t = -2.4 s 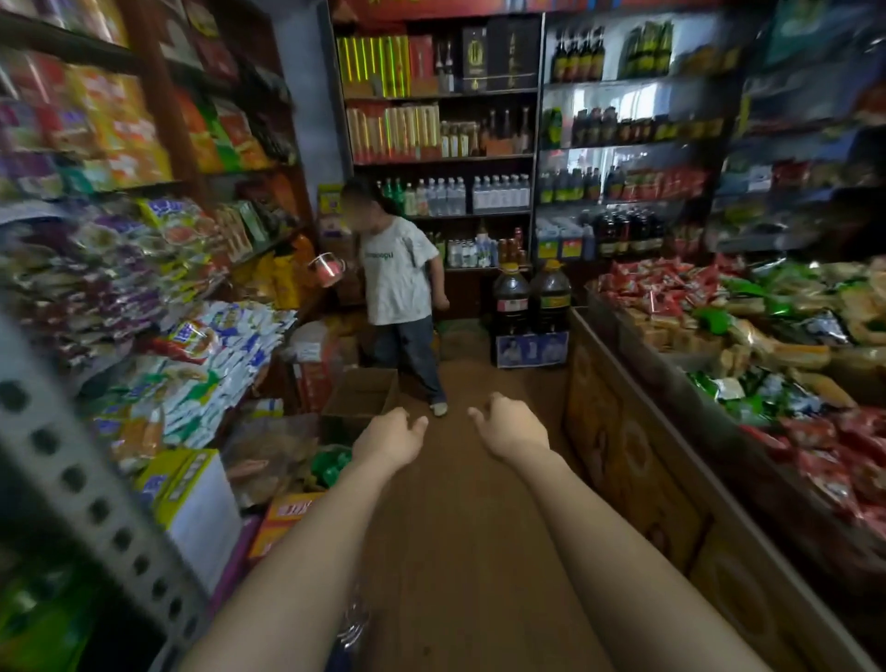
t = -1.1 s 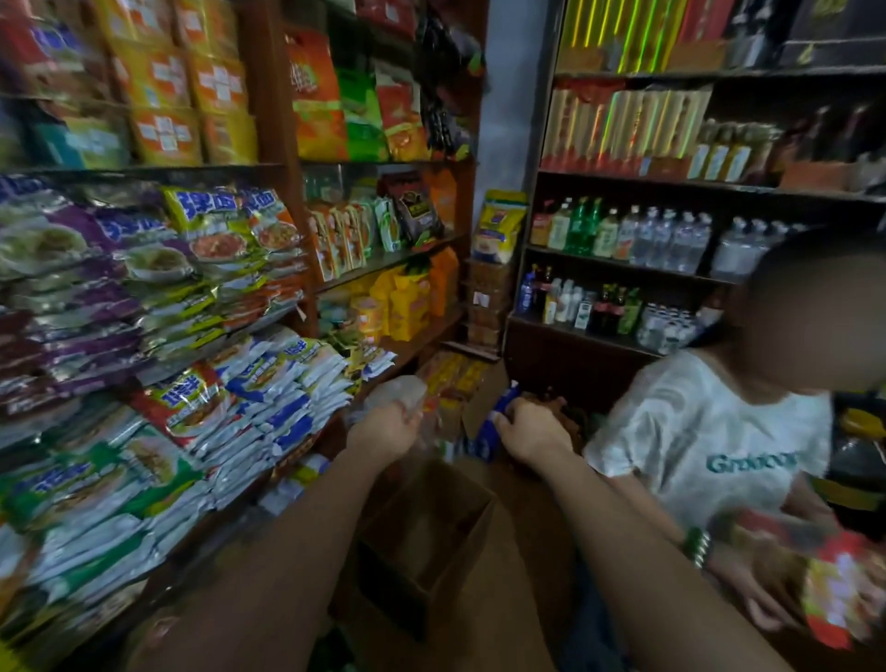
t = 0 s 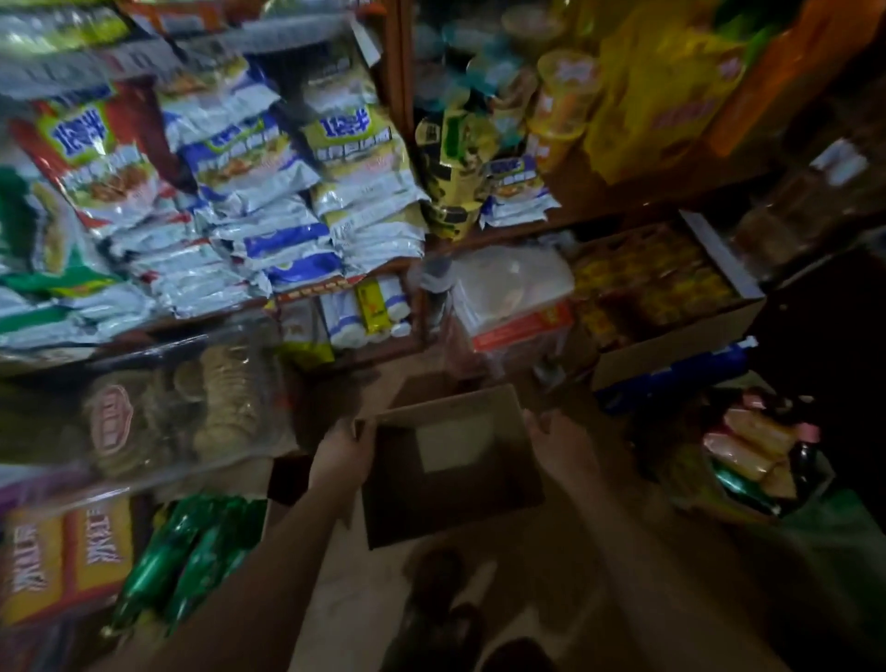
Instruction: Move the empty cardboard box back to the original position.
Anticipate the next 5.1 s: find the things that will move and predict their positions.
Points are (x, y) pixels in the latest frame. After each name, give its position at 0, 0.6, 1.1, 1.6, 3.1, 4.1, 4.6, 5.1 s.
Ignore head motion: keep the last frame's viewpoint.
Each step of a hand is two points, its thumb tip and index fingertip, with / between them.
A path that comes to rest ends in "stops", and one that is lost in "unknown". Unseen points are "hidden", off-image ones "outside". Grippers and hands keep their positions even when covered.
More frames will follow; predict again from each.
empty brown cardboard box: (448, 466) (448, 466) (443, 474) (439, 465) outside hidden hidden hidden
left hand: (371, 419)/(356, 420) (376, 456)/(363, 467) unknown
right hand: (528, 409)/(543, 419) (512, 418)/(529, 433) (514, 421)/(520, 425) (516, 403)/(522, 401) outside unknown

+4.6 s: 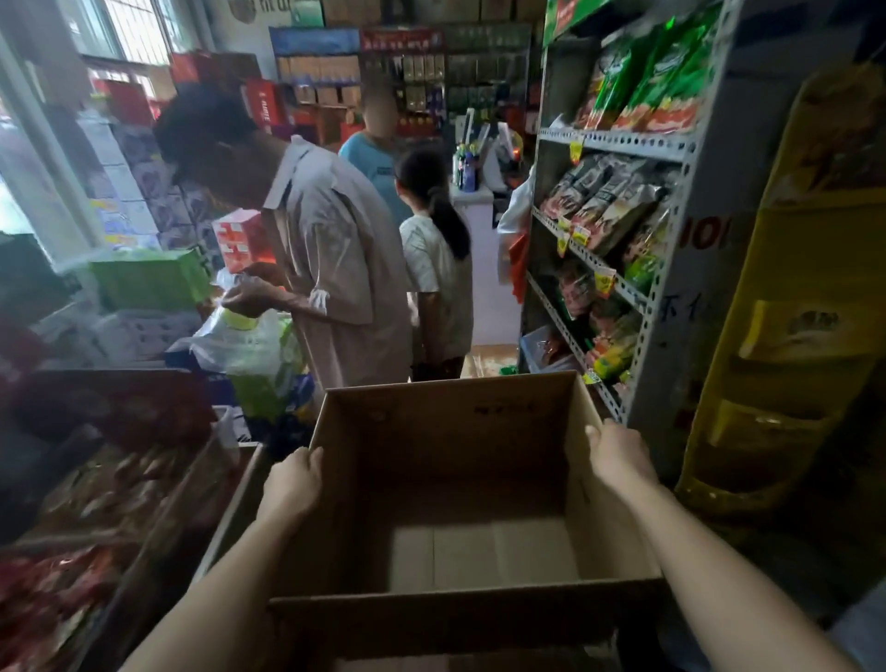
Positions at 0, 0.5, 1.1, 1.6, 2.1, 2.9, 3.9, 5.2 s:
empty brown cardboard box: (464, 506) (468, 394) (480, 316) (466, 284) (432, 266) (414, 234) (407, 211) (409, 191)
left hand: (316, 448)/(318, 470) (366, 365)/(369, 380) (401, 287)/(402, 298) (398, 255)/(395, 261) (372, 242)/(368, 250) (367, 216)/(365, 222) (374, 197)/(373, 203) (384, 181)/(384, 185)
right hand: (593, 422)/(604, 430) (546, 327)/(555, 339) (553, 279)/(563, 287) (530, 258)/(536, 265) (484, 234)/(488, 241) (452, 211)/(456, 219) (440, 195)/(442, 201) (433, 180)/(435, 185)

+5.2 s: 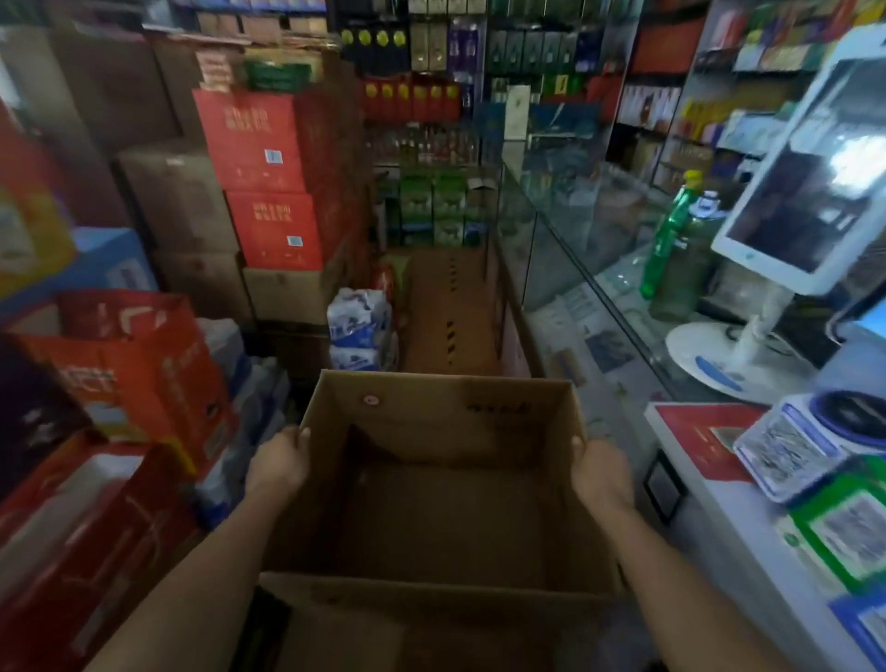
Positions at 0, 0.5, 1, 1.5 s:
empty brown cardboard box: (443, 492) (442, 344) (445, 309) (442, 348)
left hand: (304, 426)/(305, 439) (357, 310)/(357, 320) (382, 290)/(381, 299) (392, 333)/(390, 340)
right hand: (579, 434)/(585, 452) (527, 312)/(532, 327) (506, 291)/(512, 300) (492, 337)/(495, 346)

